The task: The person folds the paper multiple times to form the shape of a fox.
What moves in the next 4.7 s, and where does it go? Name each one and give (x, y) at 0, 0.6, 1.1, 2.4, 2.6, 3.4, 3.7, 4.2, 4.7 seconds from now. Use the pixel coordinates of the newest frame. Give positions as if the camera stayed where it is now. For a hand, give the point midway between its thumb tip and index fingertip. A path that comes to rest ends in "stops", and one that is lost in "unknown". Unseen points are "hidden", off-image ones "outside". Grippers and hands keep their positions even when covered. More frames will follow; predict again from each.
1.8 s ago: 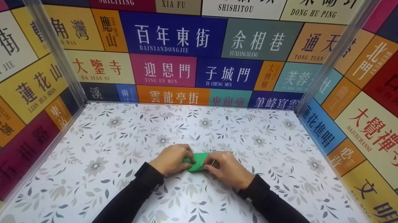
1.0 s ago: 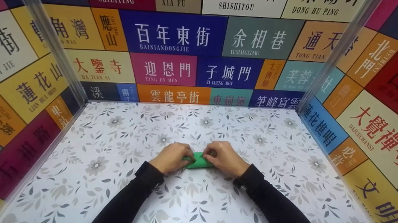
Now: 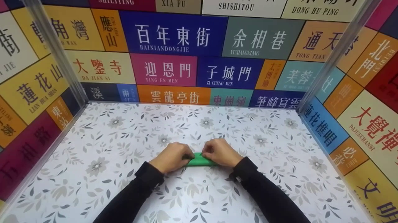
left hand: (197, 156) (195, 155) (195, 155) (195, 155) (196, 154) (203, 160) stops

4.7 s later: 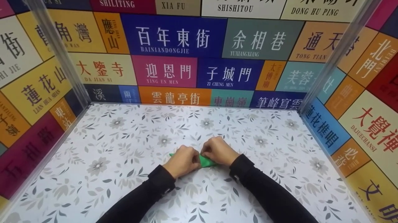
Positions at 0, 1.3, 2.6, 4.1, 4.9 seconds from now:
left hand: (203, 161) (193, 162) (190, 161) (200, 163) (201, 162)
right hand: (206, 151) (207, 151) (206, 151) (207, 149) (206, 162)

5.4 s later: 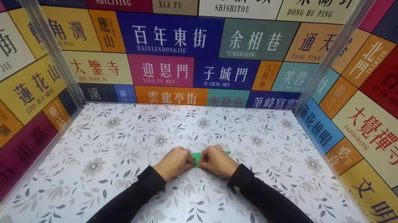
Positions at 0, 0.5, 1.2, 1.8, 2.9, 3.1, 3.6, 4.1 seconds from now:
left hand: (198, 162) (198, 161) (198, 161) (198, 162) (200, 162) (201, 161) (203, 153) (203, 154)
right hand: (203, 162) (205, 162) (217, 162) (223, 160) (220, 159) stops

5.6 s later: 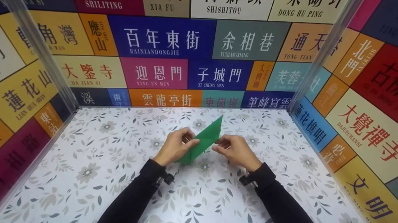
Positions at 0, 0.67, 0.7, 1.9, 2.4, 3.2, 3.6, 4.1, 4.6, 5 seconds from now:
right hand: (217, 144) (215, 141) (215, 141) (212, 142) (211, 142) (217, 133) (216, 134) (206, 148) (202, 157) (203, 159)

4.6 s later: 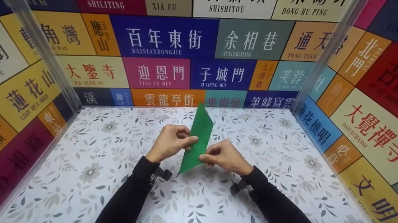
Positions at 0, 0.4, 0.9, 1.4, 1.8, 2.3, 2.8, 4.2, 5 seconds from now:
green origami paper: (198, 139) (198, 139) (198, 138) (196, 138) (195, 139) (195, 148) (196, 160) (198, 163) (200, 163)
left hand: (200, 137) (199, 137) (199, 137) (197, 135) (197, 137) (197, 145) (200, 153) (198, 164) (200, 163)
right hand: (204, 157) (205, 160) (206, 160) (209, 147) (215, 138) (221, 131) (221, 141) (227, 148) (228, 151)

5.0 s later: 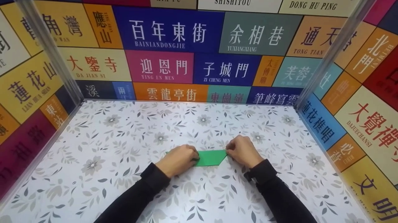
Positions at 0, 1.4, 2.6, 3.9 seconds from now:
right hand: (230, 147) (230, 146) (218, 161) (211, 170)

